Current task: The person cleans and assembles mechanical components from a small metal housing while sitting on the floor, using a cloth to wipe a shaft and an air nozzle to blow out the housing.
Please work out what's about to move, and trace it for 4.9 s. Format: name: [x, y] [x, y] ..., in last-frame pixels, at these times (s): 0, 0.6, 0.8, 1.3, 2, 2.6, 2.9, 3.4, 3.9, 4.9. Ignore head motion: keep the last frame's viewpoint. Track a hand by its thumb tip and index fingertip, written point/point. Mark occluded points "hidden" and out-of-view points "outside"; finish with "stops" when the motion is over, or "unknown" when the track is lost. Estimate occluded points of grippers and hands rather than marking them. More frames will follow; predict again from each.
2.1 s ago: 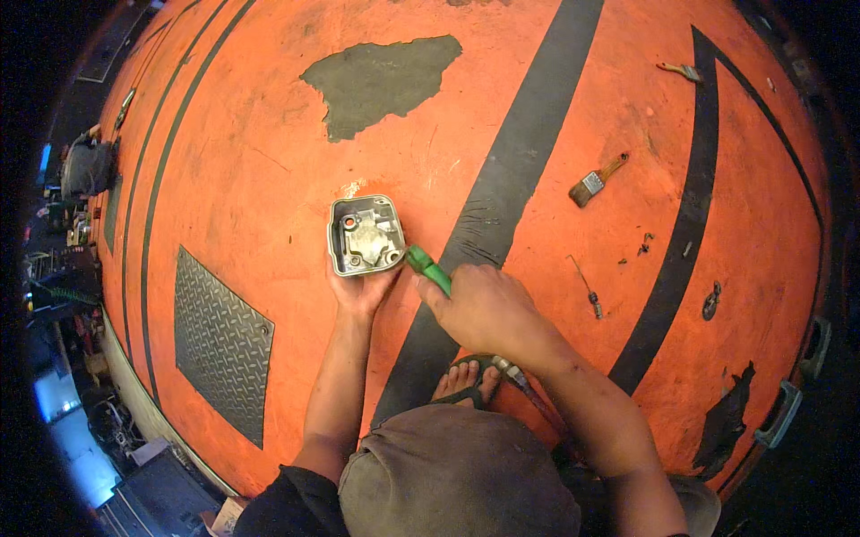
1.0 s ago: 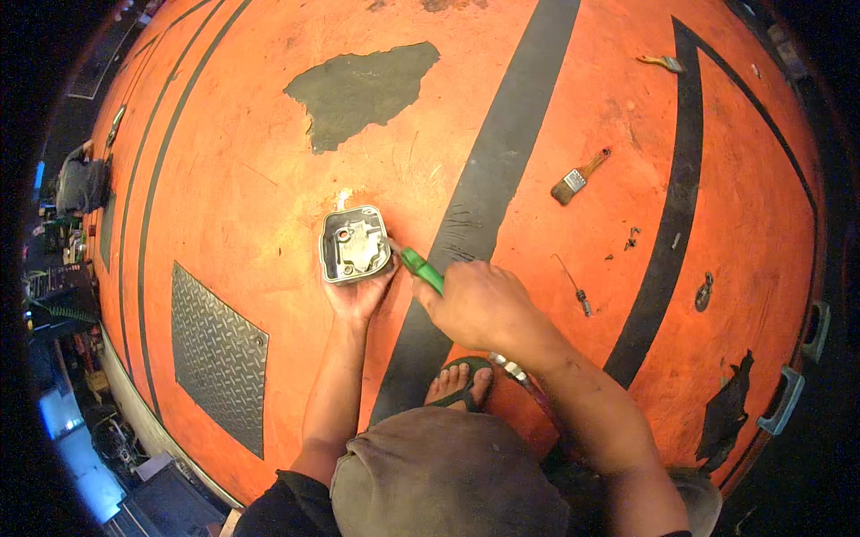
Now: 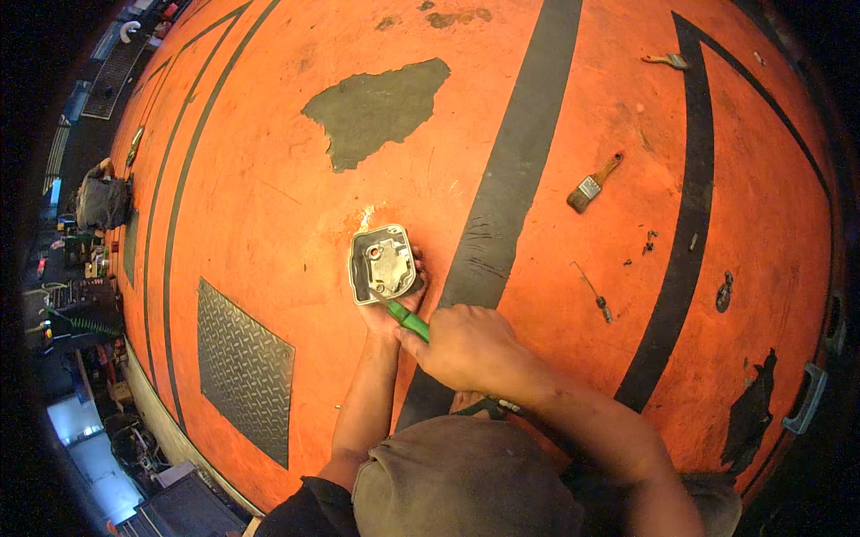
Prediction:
square metal housing: [383, 264] [388, 266] [388, 263] [386, 259] [393, 255] stops
green air blow gun: [408, 320] [412, 295] [422, 289] [423, 288] [443, 276] [460, 244] [438, 247] [421, 278] [425, 301] [483, 291]
right hand: [404, 332]/[446, 344] [408, 313]/[445, 324] [414, 303]/[452, 317] [419, 302]/[457, 316] [434, 288]/[472, 307] [452, 255]/[476, 291] [428, 258]/[466, 304] [415, 289]/[460, 330] [418, 315]/[471, 340] [477, 305]/[529, 328]

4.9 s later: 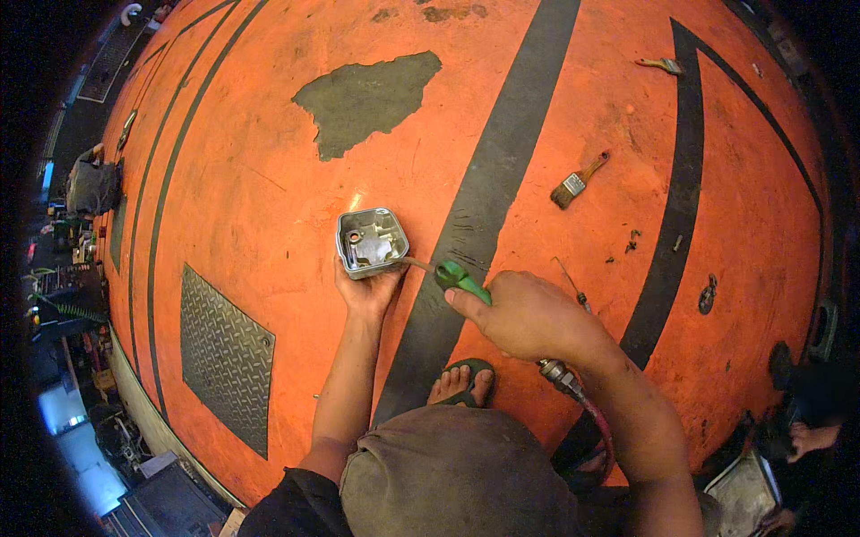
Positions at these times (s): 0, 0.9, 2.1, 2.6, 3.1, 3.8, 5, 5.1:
square metal housing: [372, 242] [377, 242] [374, 242] [369, 243] [379, 252] [369, 260] [366, 253] [372, 258]
green air blow gun: [460, 281] [441, 236] [408, 263] [395, 257] [447, 282] [403, 312] [394, 286] [388, 294]
right hand: [453, 294]/[506, 321] [436, 247]/[475, 280] [402, 268]/[441, 316] [393, 268]/[437, 304] [440, 297]/[490, 312] [406, 320]/[453, 337] [393, 300]/[436, 322] [385, 305]/[430, 327]

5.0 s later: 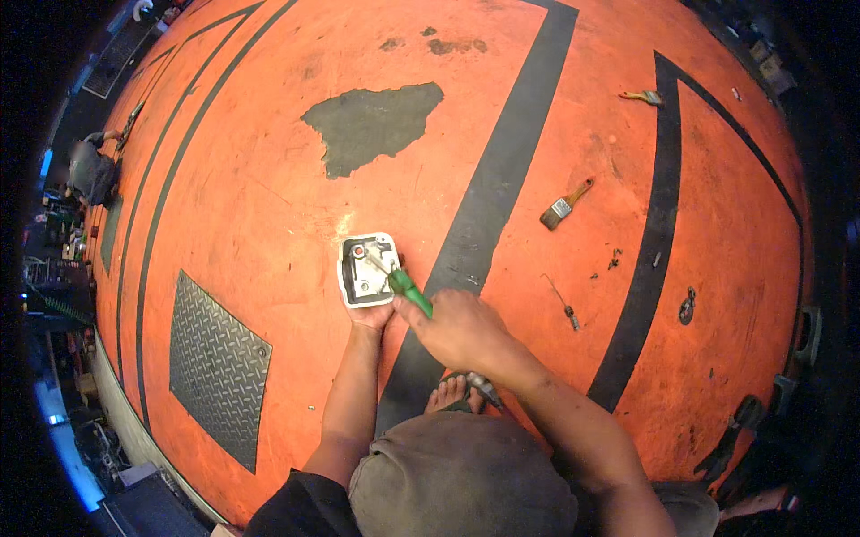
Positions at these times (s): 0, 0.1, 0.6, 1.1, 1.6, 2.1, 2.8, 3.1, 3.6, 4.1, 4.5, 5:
square metal housing: [370, 270] [374, 275] [377, 273] [378, 276] [373, 269] [378, 271] [443, 296] [439, 295] [445, 297] [449, 300] [460, 303] [460, 283]
green air blow gun: [408, 290] [404, 296] [401, 287] [423, 335] [447, 270] [539, 362] [592, 404] [572, 408] stops
small cylindrical metal valve part: [572, 318] [572, 318] [572, 318] [572, 318] [572, 318] [572, 318] [572, 318] [572, 318] [563, 326] [554, 334] [516, 317] hidden
left hand: [341, 266]/[374, 245] [341, 270]/[374, 248] [350, 264]/[381, 247] [348, 268]/[376, 249] [347, 263]/[372, 242] [354, 259]/[378, 243] [411, 282]/[444, 269] [408, 281]/[440, 270] [410, 278]/[445, 270] [416, 280]/[454, 273] [426, 280]/[465, 278] [430, 262]/[478, 257]
right hand: [405, 306]/[440, 330] [398, 309]/[436, 333] [394, 311]/[431, 333] [421, 349]/[466, 372] [430, 292]/[465, 320] [500, 394]/[503, 403] [584, 433]/[578, 413] [567, 395]/[569, 388] [557, 290]/[557, 294] [557, 306]/[566, 306] [527, 289]/[527, 305] [447, 296]/[455, 290]

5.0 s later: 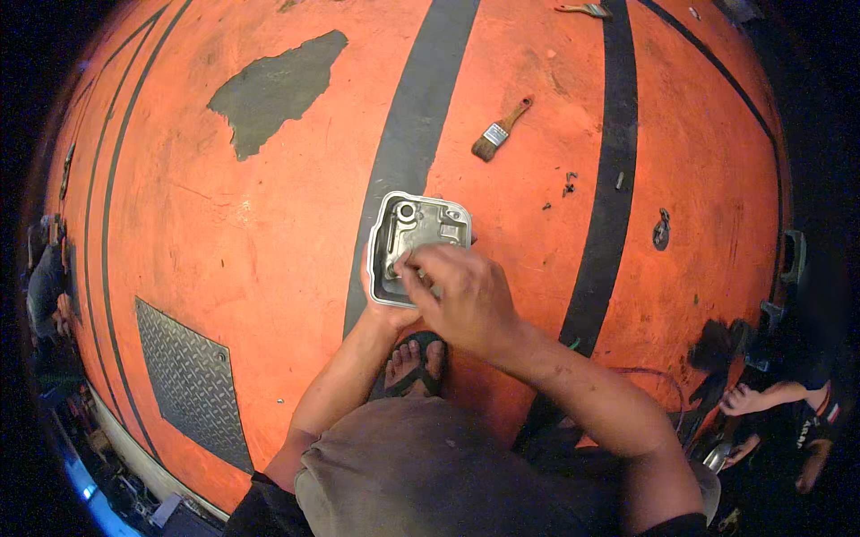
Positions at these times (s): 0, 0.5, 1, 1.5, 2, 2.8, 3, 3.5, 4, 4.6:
square metal housing: [418, 246] [403, 250] [386, 248] [397, 244] [406, 241] [404, 254] [406, 251] [409, 247] [402, 247] [408, 243]
thin bent wire: [528, 234] [522, 230] [494, 297] stops
bunch of small dark screws: [568, 184] [568, 184] [568, 184] [546, 171] [562, 172] [529, 192] [519, 205] [390, 258] stops
small dark screw: [547, 207] [547, 207] [547, 207] [547, 207] [547, 207] [547, 207] [522, 204] hidden hidden hidden
left hand: [379, 229]/[432, 213] [384, 218]/[424, 192] [372, 218]/[407, 194] [376, 214]/[417, 193] [382, 210]/[425, 193] [374, 226]/[421, 211] [373, 225]/[421, 212] [359, 228]/[410, 215] [357, 228]/[404, 215] [371, 224]/[414, 209]
right hand: [406, 273]/[413, 264] [551, 195]/[537, 204] [562, 220]/[585, 199] [530, 175]/[545, 175] [553, 161]/[555, 178] [507, 212]/[525, 187] [509, 216]/[517, 202] [461, 208]/[465, 208] [508, 200]/[512, 174] [526, 181]/[535, 171]

